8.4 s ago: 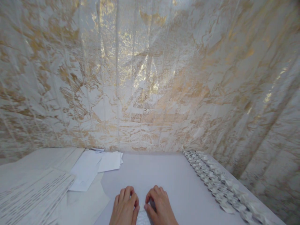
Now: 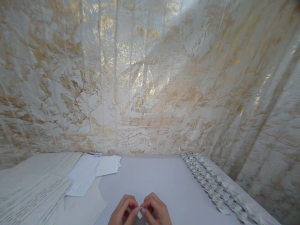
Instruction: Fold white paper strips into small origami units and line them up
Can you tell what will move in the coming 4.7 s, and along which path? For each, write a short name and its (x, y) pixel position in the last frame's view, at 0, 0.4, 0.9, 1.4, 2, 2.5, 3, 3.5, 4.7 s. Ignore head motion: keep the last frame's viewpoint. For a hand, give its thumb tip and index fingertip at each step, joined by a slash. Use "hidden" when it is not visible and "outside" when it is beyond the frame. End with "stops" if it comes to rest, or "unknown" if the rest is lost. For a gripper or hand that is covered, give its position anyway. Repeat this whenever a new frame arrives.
small white folded paper unit: (140, 212) (139, 204) (141, 210) (141, 205) (142, 210) (143, 219) (142, 217) (145, 222) (140, 223)
right hand: (141, 210)/(141, 212) (144, 206)/(143, 208) (138, 210)/(140, 215) (140, 205)/(141, 214) (145, 210)/(143, 206) (150, 224)/(144, 207) outside/(143, 207) (149, 220)/(144, 207) outside/(140, 214)

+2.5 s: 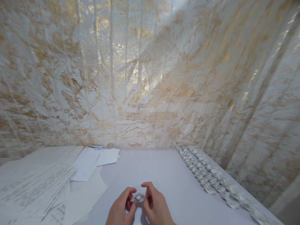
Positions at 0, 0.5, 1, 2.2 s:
right hand: (145, 201)/(140, 188) (145, 205)/(140, 189) (144, 199)/(140, 189) (140, 212)/(136, 195)

